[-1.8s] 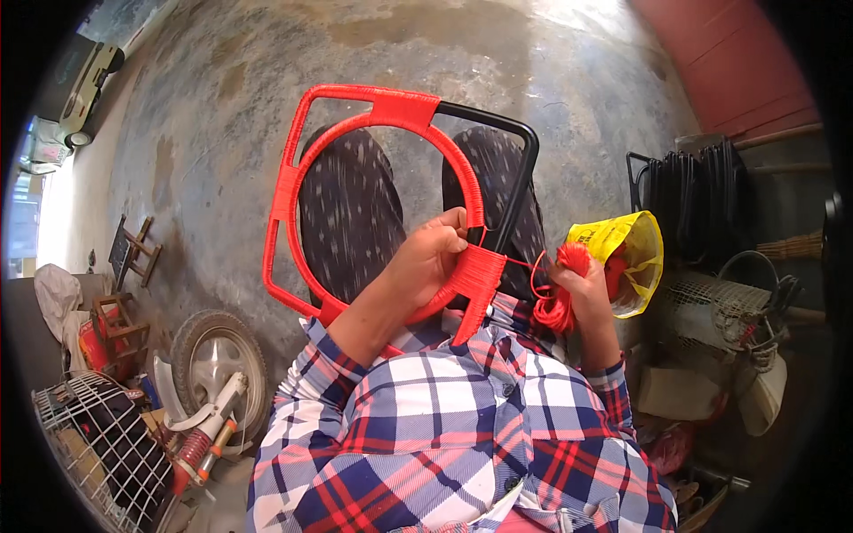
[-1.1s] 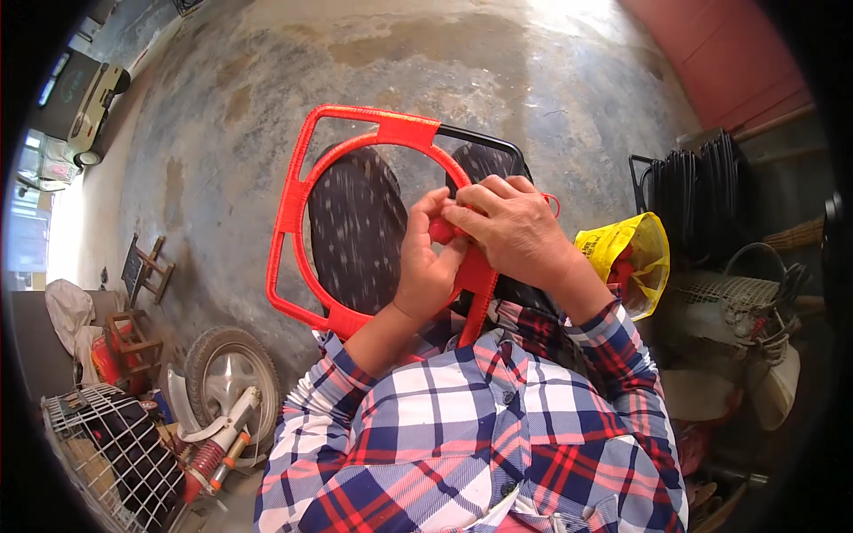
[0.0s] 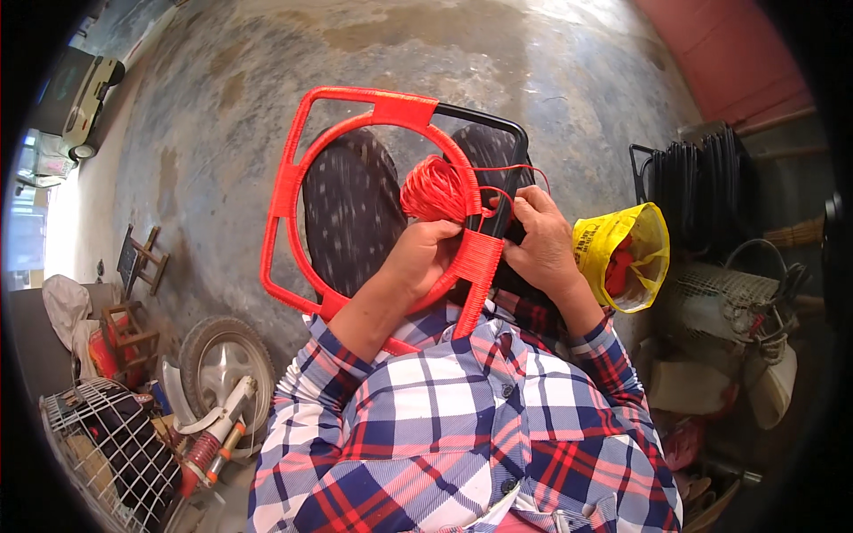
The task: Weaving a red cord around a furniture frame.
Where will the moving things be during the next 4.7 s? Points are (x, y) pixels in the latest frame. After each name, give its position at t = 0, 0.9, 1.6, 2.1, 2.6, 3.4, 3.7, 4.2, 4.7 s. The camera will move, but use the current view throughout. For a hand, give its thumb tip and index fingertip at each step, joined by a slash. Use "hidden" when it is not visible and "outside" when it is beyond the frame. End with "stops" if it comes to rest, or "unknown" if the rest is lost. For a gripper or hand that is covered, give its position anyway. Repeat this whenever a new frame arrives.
bundle of red cord: (435, 192) (577, 259) (597, 282) (593, 284) (580, 306) (710, 265) (533, 293) (516, 268) (467, 220)
left hand: (457, 224)/(477, 212) (465, 230)/(479, 210) (470, 237)/(467, 226) (470, 235)/(466, 225) (467, 229)/(480, 223) (458, 208)/(479, 217) (446, 196)/(493, 208) (453, 220)/(466, 211) (470, 257)/(461, 208)
right hand: (508, 237)/(513, 209) (579, 234)/(576, 208) (606, 255)/(604, 238) (607, 256)/(608, 234) (585, 281)/(596, 259) (729, 261)/(728, 245) (533, 306)/(523, 260) (542, 215)/(560, 161) (471, 239)/(467, 192)

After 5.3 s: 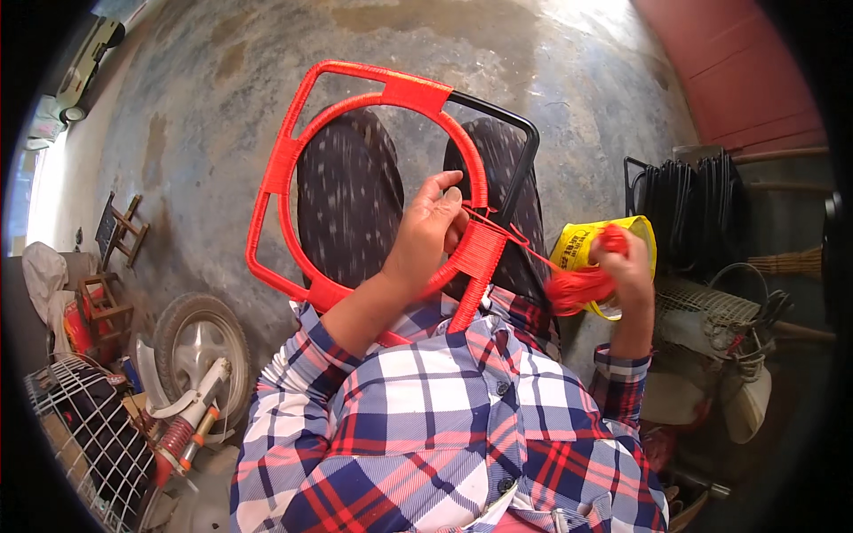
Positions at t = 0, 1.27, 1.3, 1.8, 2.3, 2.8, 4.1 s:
black metal frame wrapped in red cord: (391, 196) (400, 200) (400, 198) (410, 196) (408, 198) (407, 202) (400, 199)
bundle of red cord: (586, 274) (556, 268) (557, 268) (544, 264) (536, 266) (538, 264) (460, 199)
left hand: (454, 192)/(465, 183) (461, 226)/(484, 216) (461, 226)/(485, 216) (466, 231)/(491, 223) (467, 235)/(487, 224) (475, 225)/(494, 229) (459, 205)/(460, 167)
right hand: (604, 248)/(600, 246) (560, 243)/(552, 236) (565, 244)/(555, 236) (550, 226)/(547, 227) (529, 234)/(538, 232) (532, 235)/(538, 238) (484, 212)/(479, 184)

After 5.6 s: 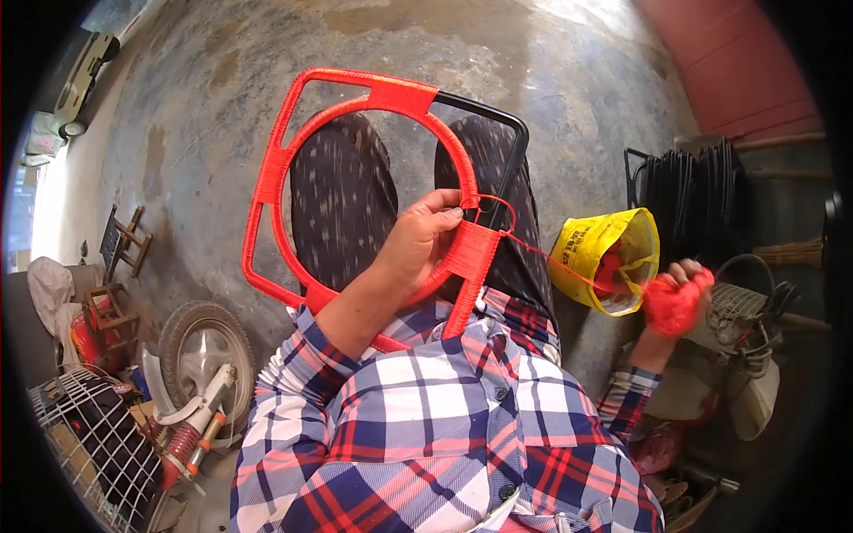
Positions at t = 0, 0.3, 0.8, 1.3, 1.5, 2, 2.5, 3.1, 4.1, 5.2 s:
bundle of red cord: (674, 301) (540, 264) (571, 271) (573, 275) (565, 279) (686, 284) (586, 303) (518, 270) (511, 236) (536, 277)
left hand: (459, 212)/(472, 198) (465, 226)/(468, 213) (464, 229)/(460, 222) (464, 224)/(460, 222) (462, 223)/(456, 222) (447, 208)/(460, 210) (444, 196)/(468, 203) (456, 206)/(481, 206) (439, 210)/(435, 180) (448, 217)/(480, 202)
right hand: (700, 280)/(693, 270) (519, 252)/(526, 243) (571, 244)/(576, 230) (577, 251)/(584, 238) (565, 261)/(572, 245) (711, 256)/(708, 255) (594, 312)/(580, 276) (523, 238)/(547, 164) (540, 238)/(558, 239) (525, 259)/(521, 248)

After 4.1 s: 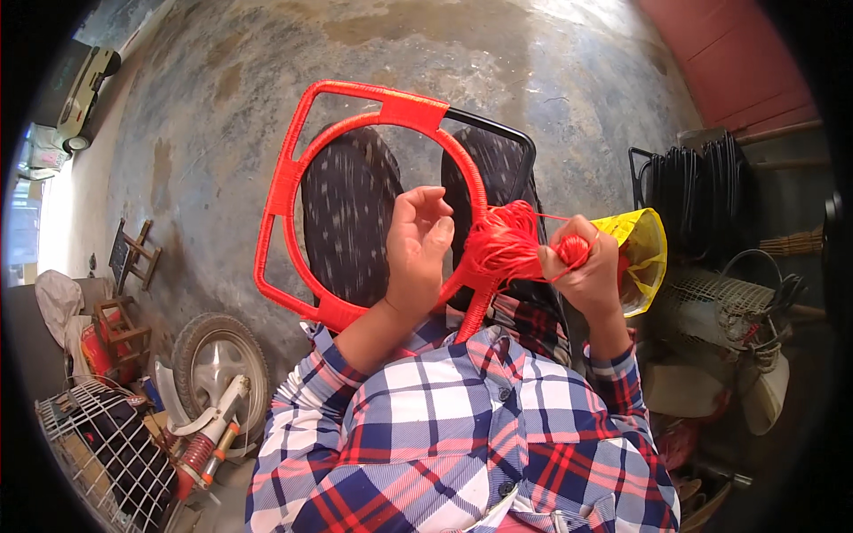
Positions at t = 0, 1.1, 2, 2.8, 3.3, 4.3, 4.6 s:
bundle of red cord: (520, 245) (545, 285) (553, 272) (534, 280) (528, 277) (624, 273) (533, 195)
left hand: (448, 222)/(443, 192) (457, 229)/(488, 213) (466, 237)/(492, 225) (465, 240)/(492, 221) (461, 238)/(485, 224) (467, 230)/(493, 219) (449, 213)/(455, 185)
right hand: (548, 247)/(566, 247) (534, 267)/(530, 256) (570, 224)/(574, 243) (515, 251)/(527, 254) (510, 247)/(521, 250) (651, 251)/(646, 242) (538, 205)/(535, 180)

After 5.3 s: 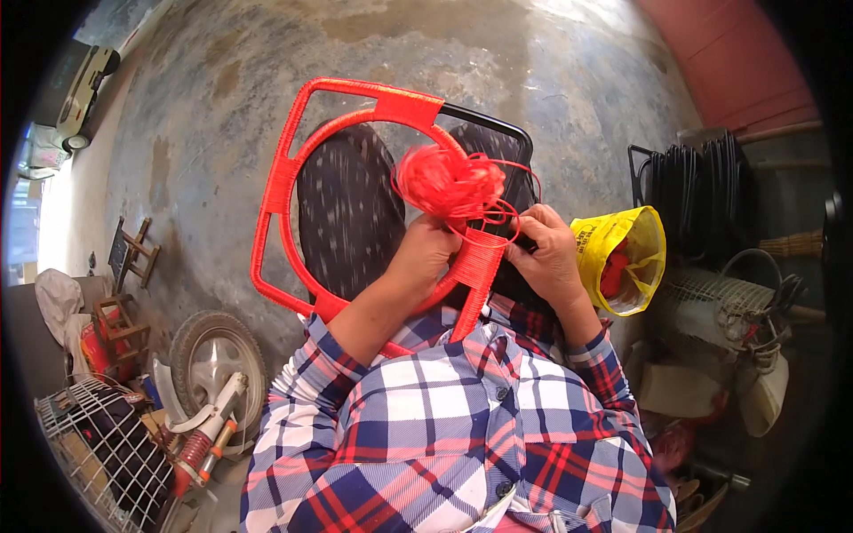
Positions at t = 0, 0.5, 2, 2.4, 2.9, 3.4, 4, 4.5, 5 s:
bundle of red cord: (450, 184) (453, 201) (575, 277) (592, 270) (588, 289) (626, 280) (620, 278) (538, 282) (481, 228)
left hand: (468, 246)/(479, 206) (480, 238)/(488, 212) (473, 236)/(467, 227) (469, 223)/(473, 219) (464, 225)/(475, 218) (466, 218)/(479, 213) (467, 211)/(488, 214) (442, 186)/(496, 206) (441, 213)/(441, 195)
right hand: (506, 246)/(515, 225) (513, 238)/(514, 218) (586, 242)/(584, 226) (597, 242)/(598, 224) (594, 263)/(598, 248) (640, 250)/(638, 238) (637, 295)/(638, 254) (513, 275)/(516, 217) (540, 210)/(567, 152)

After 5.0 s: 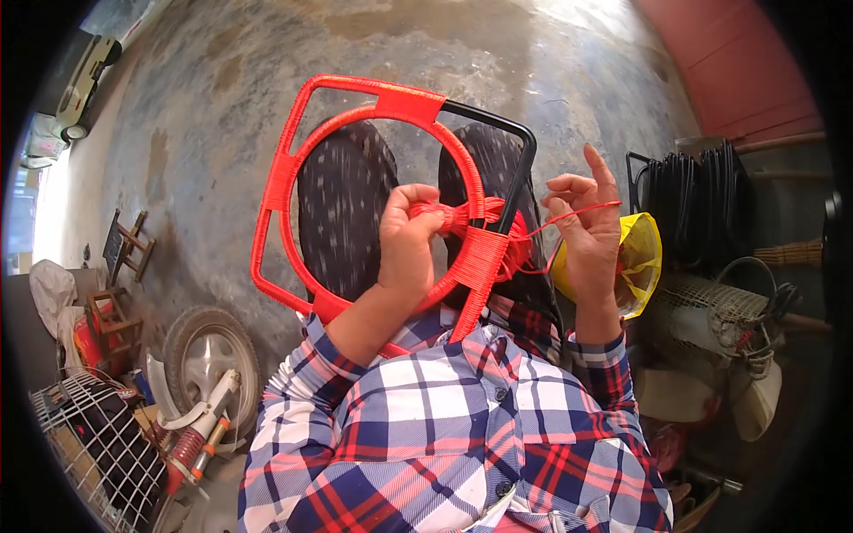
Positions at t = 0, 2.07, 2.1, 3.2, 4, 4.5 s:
bundle of red cord: (482, 229) (567, 276) (567, 277) (566, 274) (491, 195) (449, 176)
left hand: (442, 213)/(443, 195) (457, 228)/(480, 216) (457, 228)/(479, 215) (462, 205)/(480, 212) (443, 197)/(450, 177) (458, 238)/(466, 200)
right hand: (542, 213)/(570, 157) (558, 249)/(560, 253) (558, 251)/(560, 255) (550, 250)/(554, 251) (503, 215)/(500, 180) (526, 232)/(533, 215)

